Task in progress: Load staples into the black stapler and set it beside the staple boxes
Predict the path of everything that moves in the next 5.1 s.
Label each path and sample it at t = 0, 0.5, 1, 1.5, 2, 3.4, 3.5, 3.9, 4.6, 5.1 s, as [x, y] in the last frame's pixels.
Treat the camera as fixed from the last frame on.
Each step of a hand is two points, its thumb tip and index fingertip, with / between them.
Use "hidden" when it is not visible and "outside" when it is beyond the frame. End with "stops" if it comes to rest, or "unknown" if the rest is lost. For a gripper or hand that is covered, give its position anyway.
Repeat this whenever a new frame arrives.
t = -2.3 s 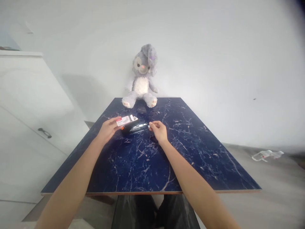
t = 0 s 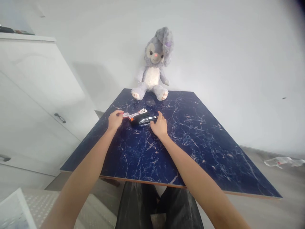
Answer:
left hand: [123, 115]/[125, 113] [135, 124]/[136, 115] [137, 124]/[137, 116] [125, 118]/[127, 114] [130, 118]/[130, 113] [138, 125]/[137, 114] [136, 124]/[136, 115] [131, 117]/[131, 113] [129, 122]/[133, 116] [130, 124]/[132, 117]
right hand: [154, 122]/[159, 112] [153, 123]/[156, 113] [149, 125]/[151, 112] [144, 129]/[145, 116] [144, 128]/[145, 118] [147, 116]/[142, 110] [147, 116]/[142, 110] [146, 117]/[142, 108] [146, 119]/[145, 110] [143, 119]/[144, 110]

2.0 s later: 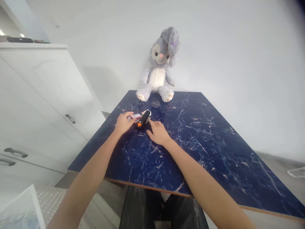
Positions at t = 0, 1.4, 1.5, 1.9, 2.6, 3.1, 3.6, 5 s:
black stapler with orange button: [144, 120] [144, 119] [143, 118] [143, 117] [144, 119] [142, 118] [142, 118] [170, 131]
red and white staple box: [135, 116] hidden hidden hidden [134, 119] [133, 119] [127, 114] hidden
left hand: [134, 119]/[134, 114] [142, 127]/[141, 116] [140, 125]/[140, 117] [135, 119]/[135, 114] [133, 124]/[137, 117] [134, 126]/[136, 119] [129, 116]/[127, 111] [167, 137]/[171, 125]
right hand: [148, 130]/[149, 120] [151, 118]/[146, 111] [151, 118]/[147, 112] [150, 119]/[146, 110] [150, 121]/[149, 111] [147, 121]/[148, 111] [147, 121]/[147, 115] [178, 119]/[170, 120]

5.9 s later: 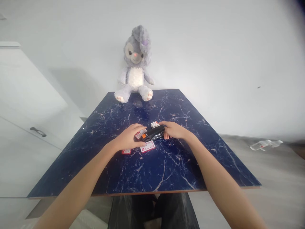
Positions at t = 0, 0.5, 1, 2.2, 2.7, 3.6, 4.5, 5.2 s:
black stapler with orange button: [153, 134] [148, 130] [141, 132] [145, 131] [146, 130] [146, 131] [136, 135] [134, 133]
red and white staple box: [127, 151] [127, 151] [127, 151] [127, 151] [127, 151] [127, 151] [130, 160] [142, 133]
left hand: [144, 143]/[147, 128] [139, 133]/[141, 127] [137, 135]/[137, 129] [133, 131]/[133, 130] [133, 131]/[134, 129] [134, 132]/[134, 130] [132, 132]/[132, 132] [131, 130]/[131, 131]
right hand: [164, 130]/[157, 127] [161, 133]/[154, 122] [159, 127]/[156, 127] [159, 129]/[155, 128] [156, 134]/[157, 135] [156, 135]/[156, 133] [138, 160]/[125, 159] [144, 139]/[143, 127]

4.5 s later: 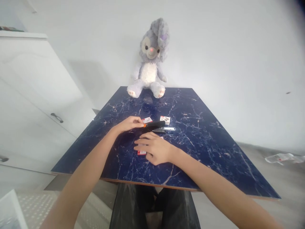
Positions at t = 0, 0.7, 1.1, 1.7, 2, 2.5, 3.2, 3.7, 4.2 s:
black stapler with orange button: [154, 127] [151, 125] [162, 125] stops
red and white staple box: [142, 151] [156, 127] [158, 130] [157, 128] [155, 122] [152, 122] [149, 117] [147, 114] [150, 115]
left hand: [144, 125]/[143, 126] [143, 124]/[142, 124] [142, 119]/[141, 123] [156, 136]/[159, 124] [154, 128]/[151, 117] [150, 120]/[148, 121] [147, 118]/[143, 119] [145, 115]/[142, 117] [148, 117]/[144, 121]
right hand: [149, 152]/[137, 150] [157, 132]/[158, 121] [160, 132]/[159, 129] [159, 132]/[162, 123] [160, 131]/[161, 126] [162, 130]/[162, 133] [159, 126]/[157, 125] [164, 120]/[165, 122] [170, 116]/[166, 116]

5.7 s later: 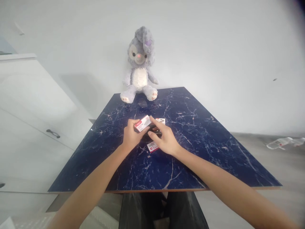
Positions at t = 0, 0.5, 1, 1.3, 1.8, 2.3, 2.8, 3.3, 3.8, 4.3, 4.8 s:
red and white staple box: [142, 124] [144, 126] [142, 133] [143, 134] [145, 135] [146, 137] [144, 142] [140, 143] stops
silver strip of staples: hidden [164, 115] [165, 118] [165, 122] [163, 130] [163, 130] [163, 130] [165, 130] [165, 130] [165, 130] hidden
left hand: [148, 129]/[138, 123] [141, 126]/[140, 123] [139, 126]/[140, 132] [140, 126]/[140, 133] [142, 128]/[142, 133] [144, 130]/[144, 135] [146, 134]/[143, 139] [138, 134]/[137, 138] [141, 135]/[142, 139] [141, 132]/[143, 128] [141, 133]/[143, 129]
right hand: [150, 133]/[149, 117] [163, 116]/[165, 116] [162, 118]/[162, 117] [164, 124]/[164, 122] [164, 132]/[163, 131] [164, 132]/[163, 131] [163, 133]/[163, 131] [170, 122]/[174, 129] [172, 128]/[175, 132] [171, 130]/[175, 133] [167, 130]/[173, 133]

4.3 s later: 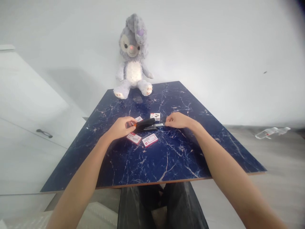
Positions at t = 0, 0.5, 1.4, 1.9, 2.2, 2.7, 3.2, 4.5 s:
left hand: [135, 127]/[137, 124] [135, 128]/[137, 124] [137, 129]/[136, 125] [138, 129]/[136, 125] [137, 129]/[136, 125] [136, 126]/[137, 122] [132, 121]/[137, 120] [132, 123]/[137, 121]
right hand: [166, 125]/[169, 127] [161, 125]/[168, 128] [158, 126]/[162, 131] [158, 126]/[161, 130] [157, 126]/[161, 130] [159, 118]/[161, 122] [159, 121]/[157, 119] [158, 123]/[154, 119]

